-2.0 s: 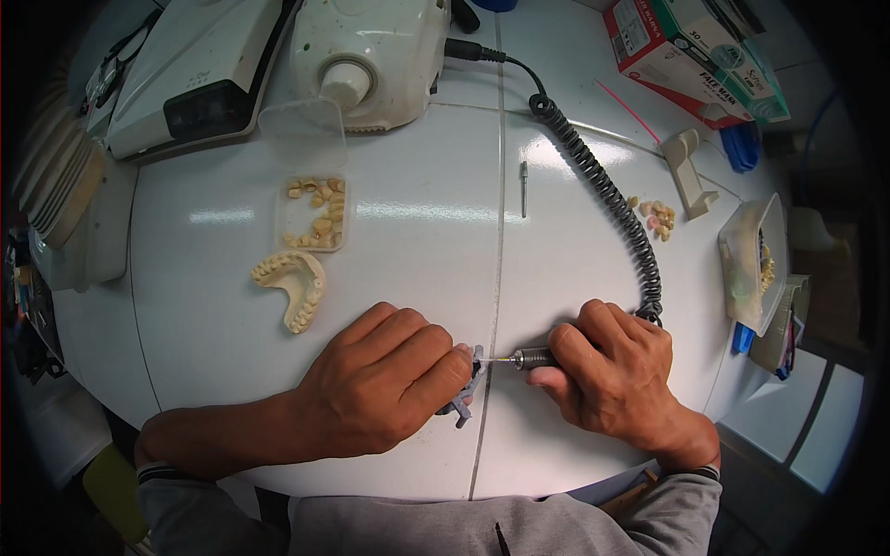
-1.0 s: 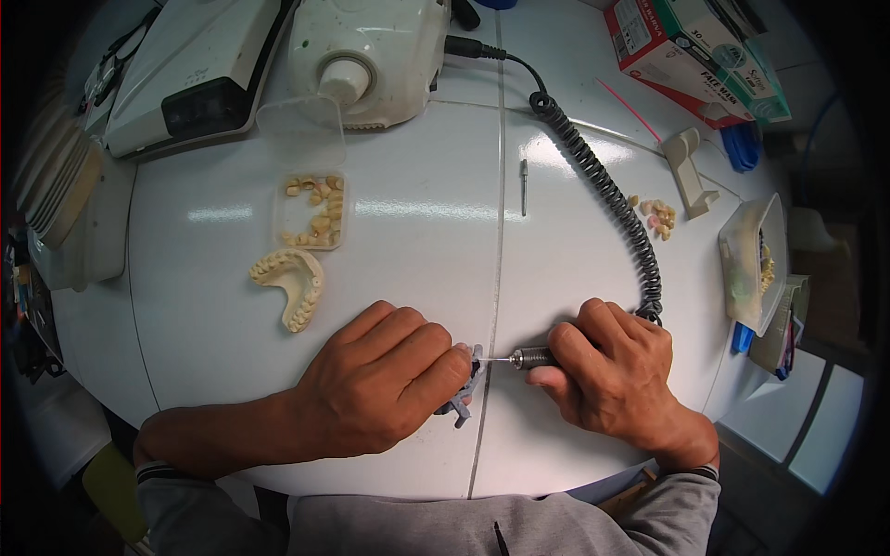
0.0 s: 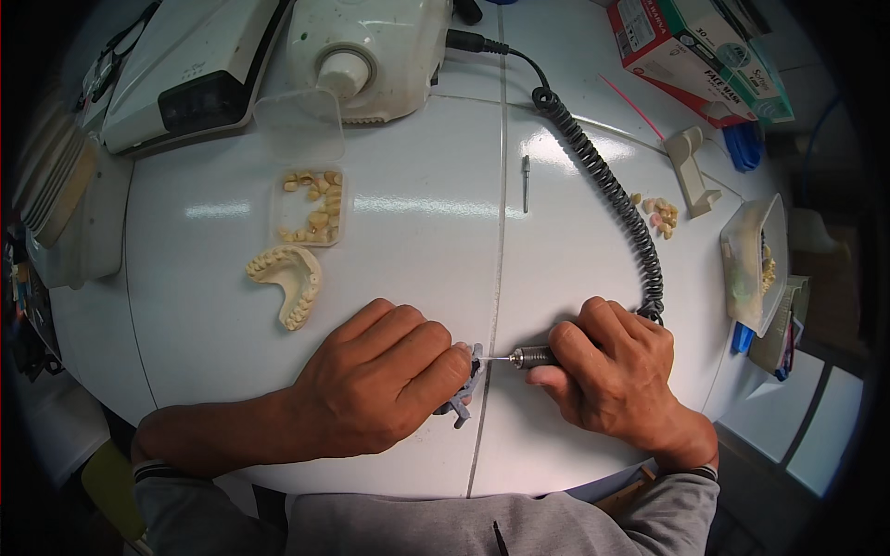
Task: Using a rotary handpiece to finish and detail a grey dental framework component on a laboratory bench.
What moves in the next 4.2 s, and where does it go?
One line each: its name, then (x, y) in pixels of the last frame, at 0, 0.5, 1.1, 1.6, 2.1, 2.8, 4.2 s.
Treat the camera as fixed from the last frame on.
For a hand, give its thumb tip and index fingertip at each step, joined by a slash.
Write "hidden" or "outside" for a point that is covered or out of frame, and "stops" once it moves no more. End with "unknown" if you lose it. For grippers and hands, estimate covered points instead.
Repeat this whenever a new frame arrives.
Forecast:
grey dental framework model: (464, 384) (466, 384) (466, 386) (469, 347) (466, 318) (462, 349) (462, 361)
rotary handpiece with coiled cord: (545, 357) (546, 357) (549, 357) (577, 302) (577, 290) (561, 318) (555, 326)
left hand: (464, 382)/(449, 358) (464, 379)/(447, 360) (464, 386)/(452, 356) (465, 395)/(469, 323) (471, 363)/(456, 303) (470, 387)/(455, 331) (470, 383)/(459, 344)
right hand: (515, 376)/(562, 350) (516, 376)/(563, 352) (517, 377)/(565, 352) (544, 318)/(590, 303) (544, 303)/(584, 277) (541, 332)/(573, 309) (533, 337)/(563, 313)

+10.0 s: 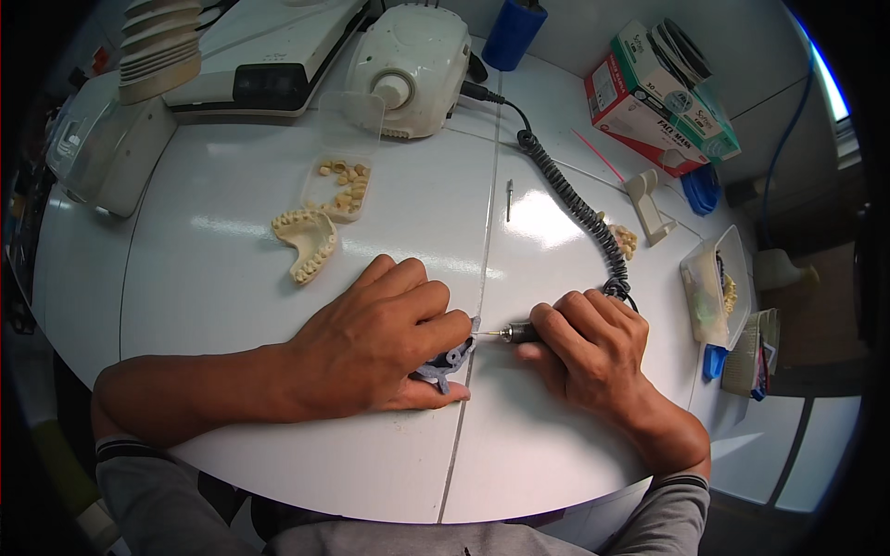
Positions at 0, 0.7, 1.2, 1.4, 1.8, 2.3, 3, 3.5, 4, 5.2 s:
grey dental framework model: (448, 360) (447, 357) (449, 358) (448, 359) (452, 355) (455, 346) (453, 372) (464, 379) hidden hidden
rotary handpiece with coiled cord: (533, 332) (533, 326) (530, 333) (529, 334) (533, 330) (547, 318) (536, 344) (540, 354) (541, 354) hidden
left hand: (452, 403)/(434, 346) (455, 409)/(433, 344) (454, 413)/(435, 342) (453, 413)/(435, 342) (453, 415)/(436, 341) (453, 397)/(435, 326) (445, 425)/(417, 362) (447, 429)/(424, 372) unknown
right hand: (509, 346)/(541, 325) (512, 338)/(542, 317) (509, 344)/(541, 323) (506, 346)/(541, 328) (511, 341)/(543, 322) (514, 337)/(559, 313) (496, 364)/(557, 339) (496, 376)/(567, 350) (496, 377)/(567, 349) unknown

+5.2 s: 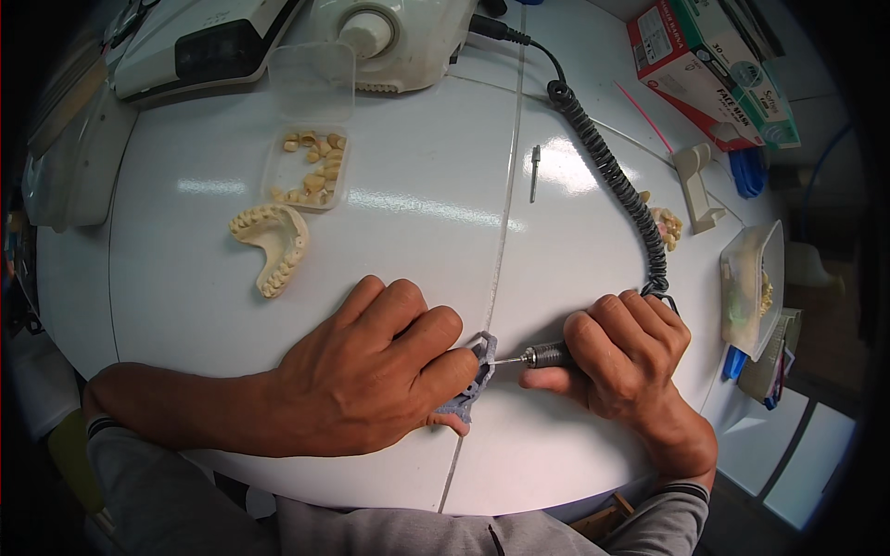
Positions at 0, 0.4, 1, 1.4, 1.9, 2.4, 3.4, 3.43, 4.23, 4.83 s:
grey dental framework model: hidden (473, 380) (473, 382) (473, 383) (474, 382) (473, 379) (421, 302) (418, 298) (381, 323) (385, 350)
rotary handpiece with coiled cord: hidden hidden hidden (557, 356) (559, 355) (560, 352) (555, 244) (553, 249) (543, 290) (547, 310)

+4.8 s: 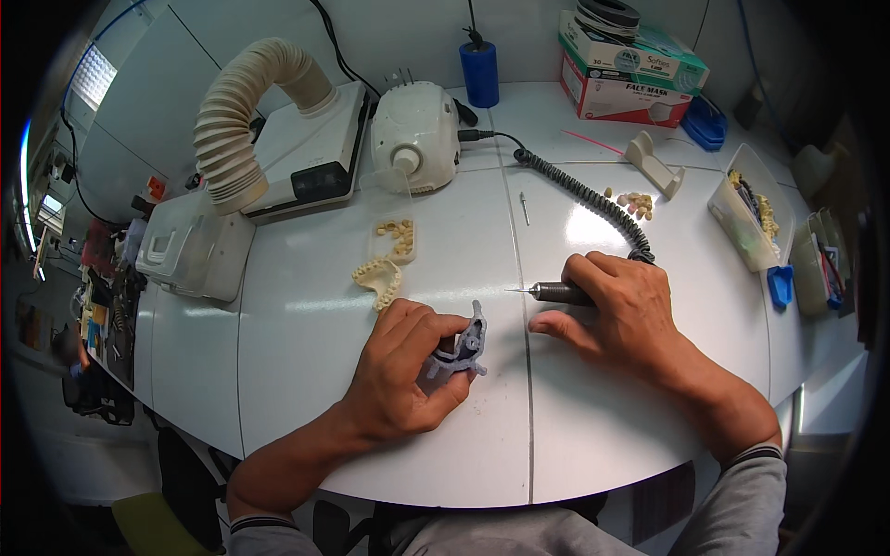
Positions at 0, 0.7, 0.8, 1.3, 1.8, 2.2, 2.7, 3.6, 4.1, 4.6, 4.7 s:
grey dental framework model: (460, 347) (495, 381) (498, 377) (477, 353) (477, 352) (480, 355) stops
rotary handpiece with coiled cord: (567, 293) (553, 381) (554, 378) (560, 329) (546, 321) (545, 331) stops
left hand: (454, 375)/(462, 328) (482, 400)/(504, 361) (483, 399)/(505, 360) (470, 382)/(475, 337) (477, 380)/(455, 349) (477, 390)/(458, 350) stops
right hand: (531, 320)/(578, 292) (531, 374)/(541, 360) (533, 370)/(543, 356) (541, 325)/(558, 311) (530, 335)/(559, 318) (528, 349)/(564, 331) stops

